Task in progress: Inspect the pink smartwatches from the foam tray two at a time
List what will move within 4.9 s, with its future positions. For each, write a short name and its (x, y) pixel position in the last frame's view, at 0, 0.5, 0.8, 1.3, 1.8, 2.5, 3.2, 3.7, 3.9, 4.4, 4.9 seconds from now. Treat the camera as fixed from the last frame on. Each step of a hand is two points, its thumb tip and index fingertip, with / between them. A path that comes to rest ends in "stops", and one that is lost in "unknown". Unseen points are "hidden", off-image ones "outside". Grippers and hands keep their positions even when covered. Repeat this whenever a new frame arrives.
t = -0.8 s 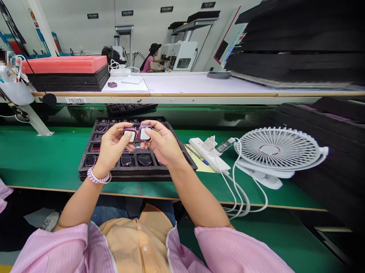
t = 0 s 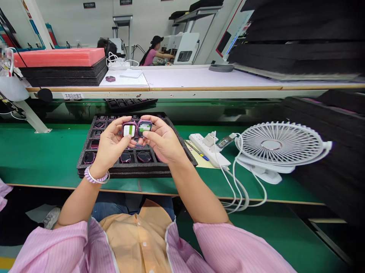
pink smartwatch: (129, 130) (130, 131) (129, 133) (126, 133) (127, 130) (128, 129) (128, 131) (129, 127) (131, 118) (132, 101) (136, 103)
pink smartwatch: (145, 128) (145, 130) (144, 130) (144, 131) (144, 129) (144, 129) (147, 131) (148, 130) (149, 123) (152, 105) (152, 106)
left hand: (134, 136)/(131, 118) (136, 141)/(132, 119) (136, 135)/(131, 123) (137, 134)/(129, 124) (136, 136)/(129, 119) (132, 134)/(129, 118) (132, 138)/(129, 120) (134, 134)/(130, 117) (135, 124)/(132, 106) (137, 108)/(133, 89) (140, 109)/(138, 92)
right hand: (140, 133)/(142, 119) (142, 130)/(142, 120) (140, 132)/(140, 121) (142, 128)/(141, 122) (140, 137)/(141, 120) (142, 136)/(142, 119) (142, 132)/(143, 124) (142, 126)/(143, 122) (145, 113)/(144, 116) (145, 114)/(149, 97) (146, 109)/(148, 101)

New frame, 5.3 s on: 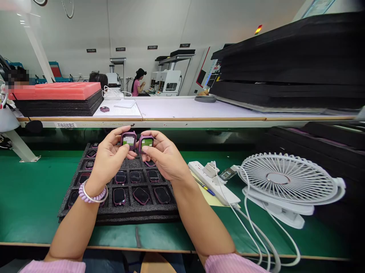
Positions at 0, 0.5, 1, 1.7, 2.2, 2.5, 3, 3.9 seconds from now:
pink smartwatch: (147, 143) (145, 141) (145, 142) (146, 144) (153, 139) (152, 139) stops
left hand: (131, 146)/(130, 128) (129, 145)/(128, 126) (132, 145)/(129, 127) (135, 142)/(128, 134) (134, 148)/(128, 128) (133, 141)/(129, 133) (132, 146)/(129, 126) (130, 136)/(125, 135)
right hand: (140, 147)/(141, 136) (145, 150)/(140, 132) (144, 147)/(142, 133) (143, 148)/(141, 134) (152, 138)/(150, 128) stops

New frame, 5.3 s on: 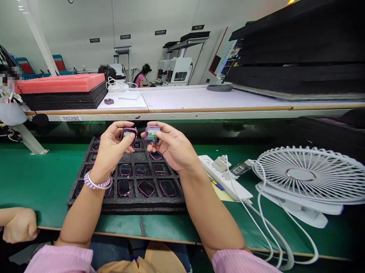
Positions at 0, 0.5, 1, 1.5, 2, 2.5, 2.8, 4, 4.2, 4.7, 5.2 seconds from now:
pink smartwatch: (129, 135) (127, 148) (124, 155) stops
pink smartwatch: (152, 135) (143, 145) (140, 156) stops
pink smartwatch: hidden hidden (169, 155) (154, 143) (120, 131) (122, 133) stops
pink smartwatch: hidden hidden hidden (167, 144) (134, 133) (140, 132) (141, 134) stops
left hand: (137, 134)/(133, 125) (129, 152)/(128, 142) (142, 151)/(139, 148) (157, 142)/(152, 141) (128, 134)/(123, 125) (130, 136)/(125, 123) (131, 136)/(126, 121) (134, 134)/(128, 120) stops
right hand: (152, 133)/(148, 125) (141, 153)/(137, 140) (164, 150)/(165, 147) (165, 147)/(162, 143) (132, 138)/(132, 127) (141, 135)/(136, 124) (142, 135)/(136, 124) (143, 138)/(136, 125) stops

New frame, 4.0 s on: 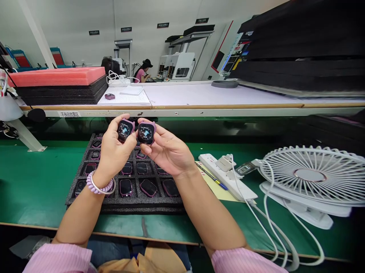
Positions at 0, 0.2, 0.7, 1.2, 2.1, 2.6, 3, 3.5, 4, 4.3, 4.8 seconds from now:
pink smartwatch: (125, 130) (126, 130) (125, 129) (126, 129) (127, 126) (132, 129) (133, 131) (134, 131) (134, 131) (134, 130) (131, 127)
left hand: (138, 131)/(130, 116) (138, 131)/(130, 116) (138, 131)/(131, 116) (139, 131)/(130, 116) (136, 127)/(128, 117) (129, 123)/(130, 118) (133, 127)/(133, 120) (137, 134)/(134, 121) (141, 133)/(134, 121) stops
right hand: (148, 136)/(140, 121) (147, 136)/(140, 122) (147, 137)/(140, 122) (147, 136)/(141, 121) (149, 129)/(143, 119) (155, 118)/(146, 120) (150, 134)/(147, 121) (149, 134)/(148, 121) (149, 136)/(147, 122) (150, 135)/(148, 120) (150, 121)/(144, 130)

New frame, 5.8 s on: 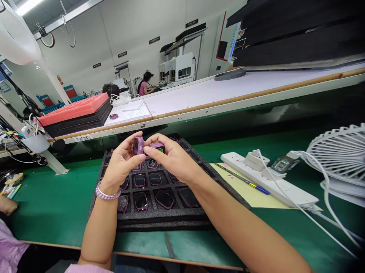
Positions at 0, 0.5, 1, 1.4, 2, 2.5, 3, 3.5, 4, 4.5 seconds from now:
pink smartwatch: (139, 146) (145, 163) (128, 144) (127, 145) (94, 140) (99, 139) (94, 139) (113, 143) (132, 143) (136, 147)
pink smartwatch: (157, 147) (172, 147) (155, 145) (147, 147) (197, 117) (187, 119) (177, 130) (171, 140) (151, 141) (153, 143)
left hand: (148, 155)/(142, 133) (152, 181)/(154, 146) (141, 149)/(127, 133) (142, 149)/(129, 133) (78, 144)/(105, 128) (88, 146)/(101, 126) (105, 149)/(87, 124) (125, 155)/(109, 127) (137, 150)/(130, 128) (142, 151)/(138, 134)
right hand: (142, 147)/(144, 148) (167, 135)/(162, 138) (152, 135)/(147, 137) (147, 148)/(142, 134) (202, 104)/(168, 112) (187, 109)/(166, 114) (172, 139)/(169, 114) (161, 159)/(158, 125) (148, 151)/(146, 131) (148, 150)/(147, 133)

